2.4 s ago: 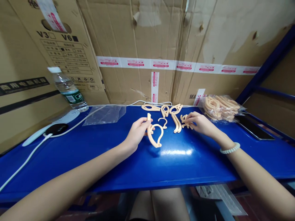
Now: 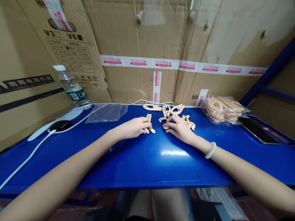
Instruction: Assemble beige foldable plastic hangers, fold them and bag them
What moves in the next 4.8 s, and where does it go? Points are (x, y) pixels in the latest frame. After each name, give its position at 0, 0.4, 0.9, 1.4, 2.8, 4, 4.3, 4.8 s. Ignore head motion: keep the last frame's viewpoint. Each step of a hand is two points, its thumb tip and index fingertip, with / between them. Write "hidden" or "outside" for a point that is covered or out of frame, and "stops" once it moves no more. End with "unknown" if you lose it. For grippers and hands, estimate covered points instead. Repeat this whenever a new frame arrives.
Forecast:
beige foldable plastic hanger: (152, 107) (152, 107) (152, 107) (156, 108) (163, 123) (163, 144) (162, 145) (160, 150)
left hand: (147, 130)/(152, 132) (154, 133)/(153, 130) (155, 122)/(156, 120) (152, 111)/(159, 108) (159, 120)/(155, 119) (175, 137)/(172, 141) (173, 137)/(171, 146) (173, 138)/(168, 148)
right hand: (165, 130)/(162, 126) (182, 117)/(180, 116) (193, 111)/(191, 113) (188, 117)/(186, 117) (181, 122)/(183, 122) (174, 134)/(173, 135) (173, 135)/(172, 137) (178, 136)/(173, 142)

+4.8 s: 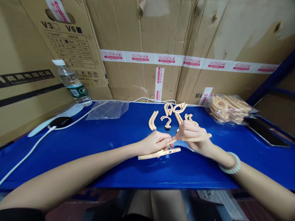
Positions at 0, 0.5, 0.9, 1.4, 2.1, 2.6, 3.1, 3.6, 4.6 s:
beige foldable plastic hanger: (162, 151) (161, 143) (162, 143) (163, 142) (160, 139) (164, 131) (161, 130) (160, 129) (165, 124)
curved beige hanger arm: hidden hidden hidden hidden hidden (182, 125) (199, 114) (187, 123) (184, 121)
thin beige hanger clip piece: (196, 139) (194, 115) (197, 123) (197, 125) (199, 121) (199, 121) hidden hidden hidden
left hand: (176, 139)/(170, 149) (170, 128)/(170, 129) (168, 130)/(171, 127) (166, 130)/(170, 125) (166, 125)/(170, 121) (168, 124)/(167, 132) (163, 120)/(162, 130) (161, 119)/(162, 128) (166, 129)/(167, 120)
right hand: (181, 137)/(176, 143) (195, 119)/(192, 116) (198, 121)/(195, 120) (188, 127)/(185, 123) (169, 155)/(165, 154) (172, 142)/(171, 143) (194, 117)/(193, 116) (191, 126)/(183, 128) (176, 140)/(167, 136)

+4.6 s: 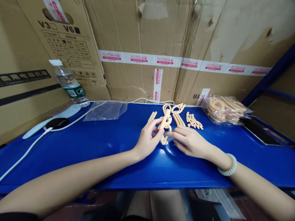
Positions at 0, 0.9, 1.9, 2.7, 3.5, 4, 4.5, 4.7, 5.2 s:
beige foldable plastic hanger: (164, 125) (165, 126) (165, 136) (156, 134) (151, 121) (160, 121) (153, 123) (145, 115) (151, 122)
beige plastic hanger hook: hidden hidden hidden hidden hidden (176, 116) (176, 118) (177, 127) (164, 120)
thin beige hanger clip piece: hidden hidden (188, 147) (196, 118) hidden hidden hidden hidden hidden
left hand: (165, 129)/(166, 120) (161, 126)/(164, 121) (160, 135)/(164, 132) (161, 122)/(163, 125) (150, 111)/(152, 107) (162, 126)/(167, 120) (165, 131)/(162, 131) (161, 127)/(160, 128) (148, 126)/(150, 128)
right hand: (175, 140)/(166, 136) (175, 137)/(171, 133) (172, 135)/(170, 142) (195, 114)/(191, 114) (162, 136)/(155, 126) (166, 131)/(167, 129) (165, 134)/(167, 132) (167, 129)/(167, 127) (166, 127)/(162, 127)

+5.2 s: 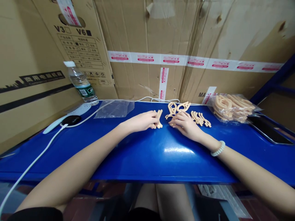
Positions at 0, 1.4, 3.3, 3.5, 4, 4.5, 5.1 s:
beige foldable plastic hanger: (183, 107) (183, 107) hidden (190, 103) (183, 125) (176, 118) (173, 121)
left hand: (155, 124)/(157, 126) (165, 128)/(164, 125) (178, 148)/(174, 149) (178, 148)/(174, 149) (173, 127)/(174, 119) (167, 119)/(165, 121) (161, 113)/(158, 122)

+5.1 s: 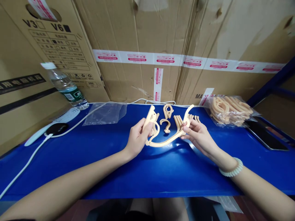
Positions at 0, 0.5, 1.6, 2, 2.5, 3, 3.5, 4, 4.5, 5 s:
beige foldable plastic hanger: (164, 135) (168, 143) (160, 156) (160, 157) (159, 157) (155, 152) (159, 149) (160, 147) (164, 138) (159, 136)
thin beige hanger clip piece: hidden hidden (186, 137) (187, 141) (189, 144) (213, 108) (200, 123) hidden hidden hidden
left hand: (153, 122)/(149, 132) (171, 143)/(167, 146) (168, 145)/(166, 156) (168, 145)/(162, 156) (168, 145)/(163, 155) (170, 137)/(169, 145) (166, 136)/(168, 136) (165, 136)/(168, 132) (166, 135)/(166, 139) (161, 130)/(161, 135)
right hand: (182, 127)/(184, 126) (178, 135)/(178, 133) (172, 144)/(170, 145) (175, 144)/(172, 149) (177, 144)/(173, 150) (203, 114)/(199, 112) (200, 122)/(199, 117) (171, 159)/(166, 157) (171, 151)/(168, 153) (176, 145)/(175, 148)

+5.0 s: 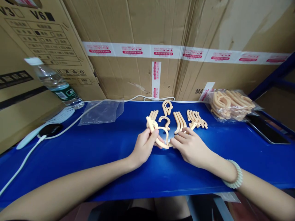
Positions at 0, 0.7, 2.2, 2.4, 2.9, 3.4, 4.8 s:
beige foldable plastic hanger: (159, 134) (156, 136) (157, 126) (160, 126) (162, 129) (166, 134) (164, 143)
curved beige hanger arm: (188, 130) (194, 128) (183, 123) (185, 121) stops
left hand: (161, 128)/(161, 133) (159, 127)/(157, 134) (158, 128)/(159, 126) (160, 128)/(162, 129) (161, 130)/(164, 127) (162, 134)/(168, 128) (160, 141)/(162, 142)
right hand: (177, 142)/(175, 146) (179, 138)/(176, 141) (187, 132)/(175, 127) (179, 142)/(164, 134) (175, 143)/(167, 140) (176, 143)/(168, 133) (171, 140)/(171, 149)

